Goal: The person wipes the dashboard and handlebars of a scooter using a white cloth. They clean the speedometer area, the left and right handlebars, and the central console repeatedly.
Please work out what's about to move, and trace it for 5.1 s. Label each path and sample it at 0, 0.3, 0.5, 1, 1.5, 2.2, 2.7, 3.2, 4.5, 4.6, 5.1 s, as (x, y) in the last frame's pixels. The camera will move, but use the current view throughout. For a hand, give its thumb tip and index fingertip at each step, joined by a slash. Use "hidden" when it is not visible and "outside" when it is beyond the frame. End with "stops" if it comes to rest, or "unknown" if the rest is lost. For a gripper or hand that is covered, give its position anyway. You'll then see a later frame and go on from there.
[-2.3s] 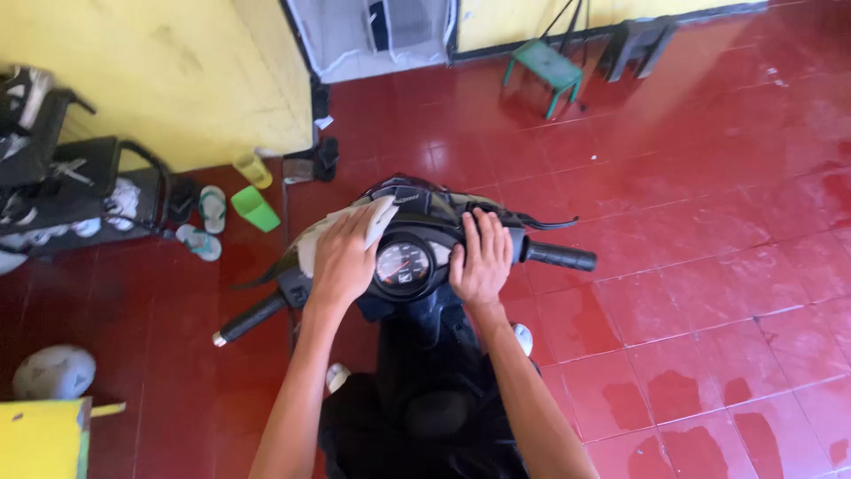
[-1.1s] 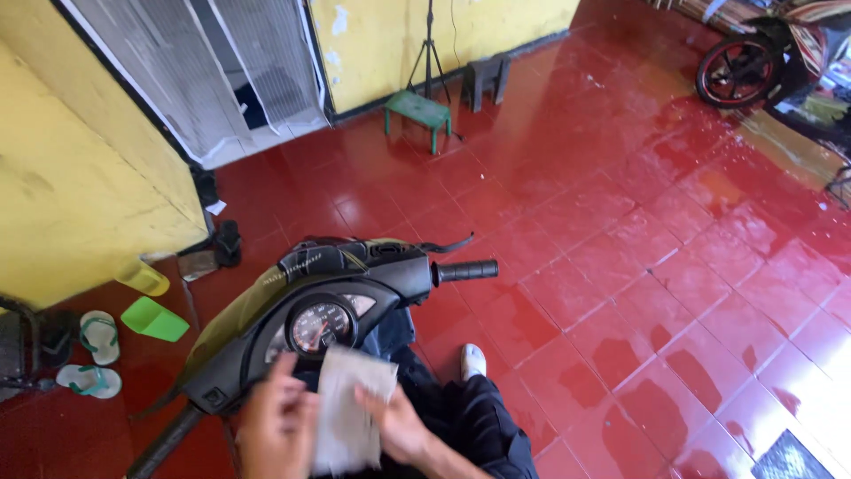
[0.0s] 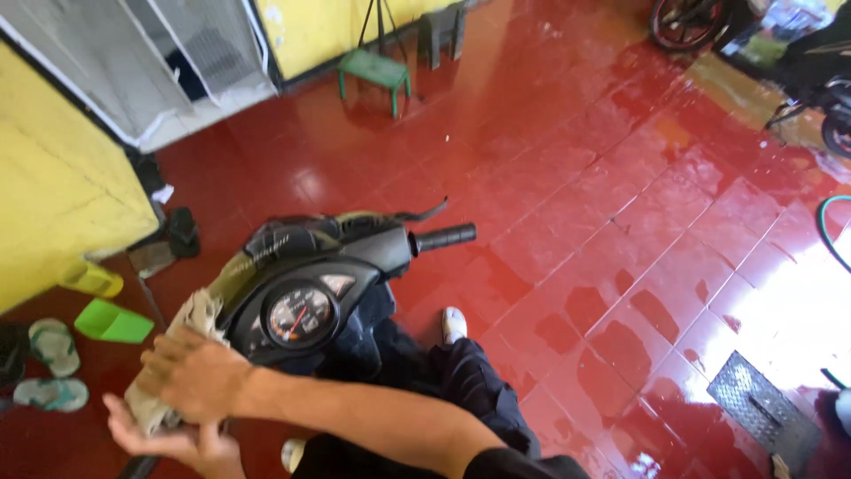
white cloth: (177, 362) (153, 364) (152, 287) (261, 259) (264, 257) (267, 258) (254, 312) (302, 359) (380, 330) (399, 338) (400, 246)
left hand: (210, 406)/(113, 414) (154, 420)/(108, 403) (166, 390)/(164, 372) (176, 358)/(174, 360) (179, 362)/(170, 356) (191, 362)/(177, 357) (176, 356)/(167, 350) (221, 317)/(209, 305) (225, 313)/(222, 292) stops
right hand: (166, 393)/(152, 375) (161, 388)/(112, 375) (174, 283)/(160, 285) (265, 281)/(234, 255) (265, 281)/(237, 259) (270, 282)/(247, 256) (256, 352)/(219, 321) (310, 411)/(276, 370) (405, 333)/(400, 312) (423, 308)/(422, 299) (382, 282)/(370, 232)

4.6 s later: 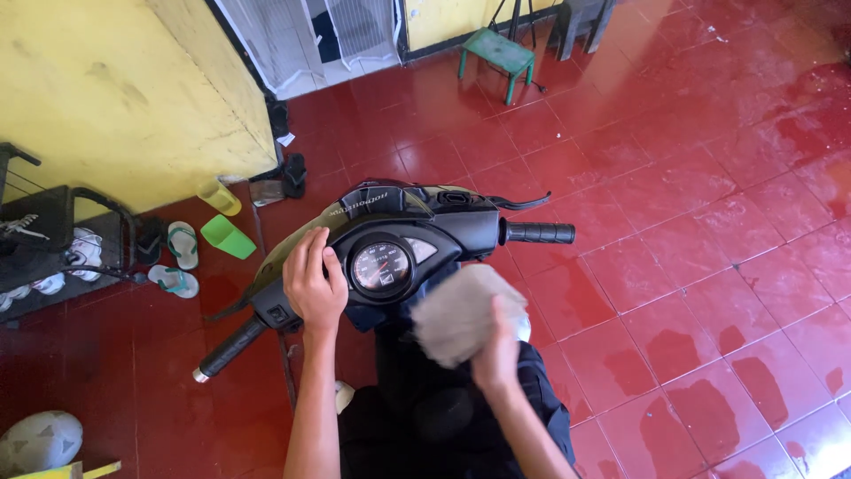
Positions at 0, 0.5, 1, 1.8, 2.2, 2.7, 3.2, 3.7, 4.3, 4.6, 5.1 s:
white cloth: (465, 314) (490, 226) (418, 277) (457, 255) (391, 255) (468, 246) (419, 256) (413, 378) (410, 364) (400, 363) (378, 271)
left hand: (327, 245)/(328, 227) (326, 246)/(327, 227) (334, 244)/(333, 226) (336, 243)/(335, 226) (326, 256)/(329, 228) (329, 261)/(330, 226) (330, 265)/(329, 227) (403, 375)/(409, 367) (395, 357)/(390, 361) (391, 356)/(387, 356) (341, 335)/(341, 330)
right hand: (497, 291)/(496, 284) (463, 257)/(465, 205) (409, 308)/(399, 262) (436, 278)/(436, 236) (370, 275)/(348, 243) (448, 252)/(443, 229) (399, 275)/(379, 244) (408, 349)/(395, 337) (413, 358)/(403, 350) (411, 340)/(401, 340) (370, 277)/(347, 271)

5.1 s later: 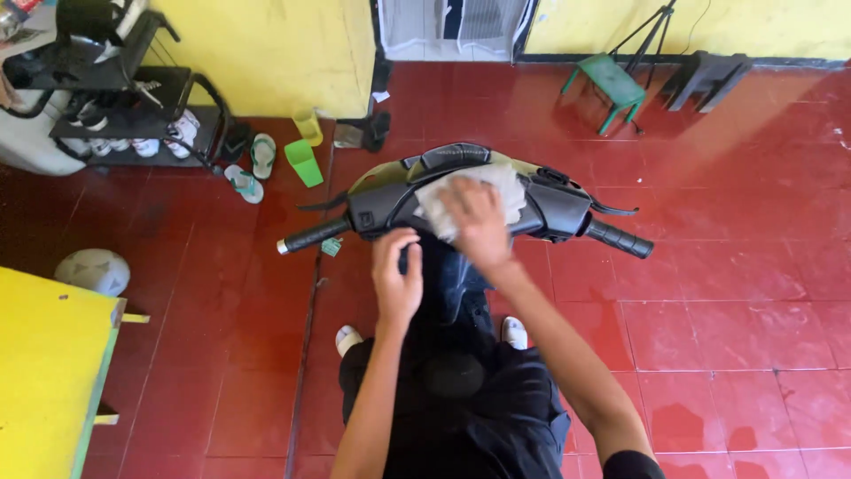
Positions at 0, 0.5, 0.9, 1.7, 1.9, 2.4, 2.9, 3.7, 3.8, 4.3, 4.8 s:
white cloth: (469, 200) (487, 192) (482, 197) (472, 212) (452, 238) (450, 331) (419, 293) (448, 233) (447, 239) (347, 243) (372, 219)
left hand: (417, 240)/(420, 236) (387, 216)/(380, 191) (387, 215)/(380, 191) (386, 216)/(380, 192) (386, 219)/(379, 197) (438, 320)/(444, 314) (413, 292)/(412, 284) (460, 258)/(470, 225) (454, 270)/(467, 236) (351, 245)/(335, 226) (388, 232)/(386, 205)
right hand: (460, 203)/(445, 189) (473, 197)/(464, 172) (468, 207)/(447, 181) (453, 235)/(436, 202) (433, 258)/(417, 235) (463, 309)/(453, 306) (513, 272)/(525, 242) (564, 195)/(576, 178) (564, 196)/(576, 179) (567, 196)/(579, 178) (570, 199)/(580, 181)

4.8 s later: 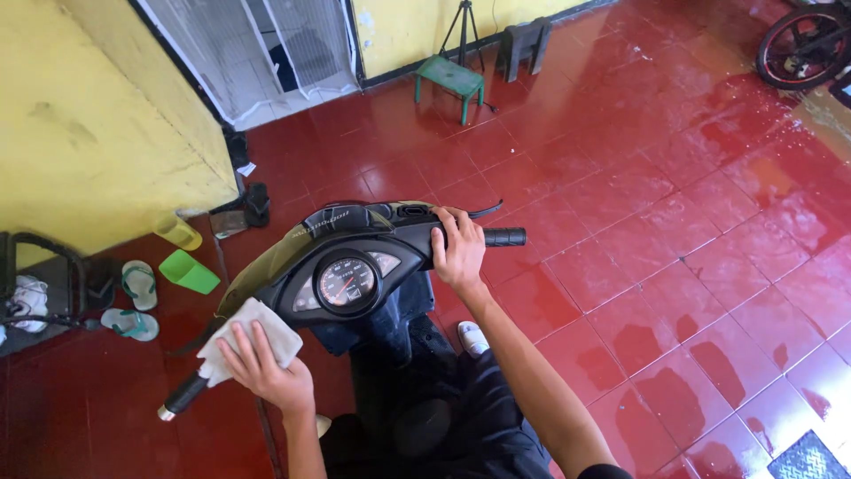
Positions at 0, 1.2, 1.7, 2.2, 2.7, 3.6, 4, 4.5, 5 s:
white cloth: (249, 342) (315, 343) (309, 353) (337, 336) (409, 358) (384, 302) (390, 274) (366, 305) (425, 270)
left hand: (275, 343)/(258, 320) (279, 359)/(290, 335) (276, 361)/(292, 339) (331, 320)/(331, 313) (402, 346)/(406, 347) (289, 268)/(264, 257) stops
right hand: (433, 229)/(434, 207) (426, 226)/(423, 205) (427, 225)/(424, 204) (429, 226)/(427, 205) (448, 265)/(457, 241) (384, 280)/(389, 286) (396, 285)/(389, 253) (380, 329)/(371, 287) (423, 300)/(416, 273)

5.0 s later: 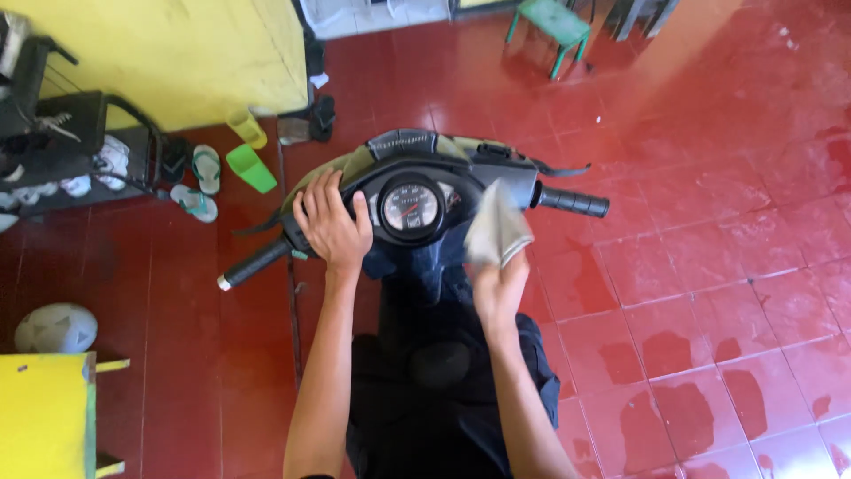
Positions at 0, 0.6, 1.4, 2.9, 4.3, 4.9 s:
white cloth: (496, 229) (412, 295) (491, 205) (565, 155) (548, 150) (405, 273)
left hand: (360, 194)/(341, 175) (363, 197)/(343, 175) (360, 196)/(342, 176) (359, 195)/(342, 177) (362, 200)/(344, 176) (376, 297)/(343, 280)
right hand: (486, 258)/(486, 229) (423, 297)/(429, 274) (462, 226)/(477, 180) (566, 142)/(576, 169) (555, 153)/(559, 156) (408, 309)/(383, 273)

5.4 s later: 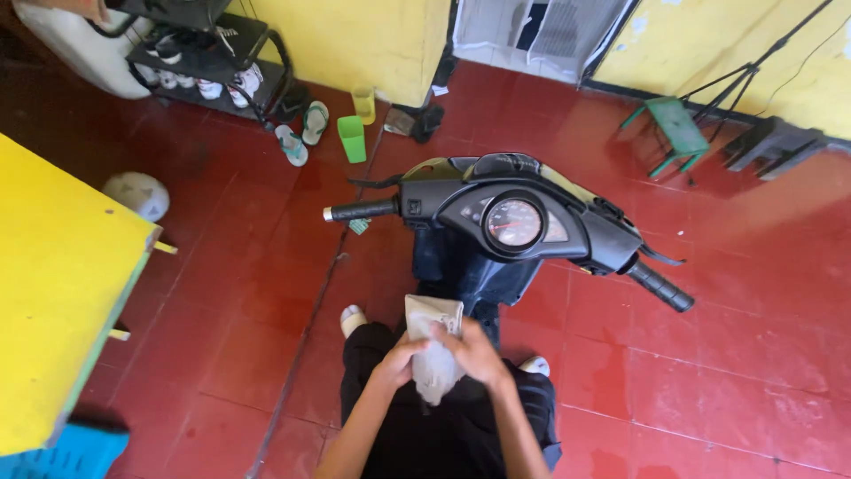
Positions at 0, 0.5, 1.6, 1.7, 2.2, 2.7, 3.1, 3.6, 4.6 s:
white cloth: (433, 346) (380, 193) (482, 338) (498, 345) (532, 222) (562, 222) (530, 212) (579, 235) (530, 215)
left hand: (432, 343)/(434, 322) (414, 203)/(396, 170) (484, 311)/(491, 291) (462, 269)/(470, 255) (474, 183)/(472, 165) (473, 200)/(471, 166) stops
right hand: (437, 330)/(437, 325) (516, 292)/(538, 265) (487, 325)/(492, 310) (514, 334)/(511, 320) (510, 230)/(505, 196) (553, 233)/(548, 199) (512, 223)/(503, 187) (563, 255)/(564, 208) (523, 229)/(504, 192)

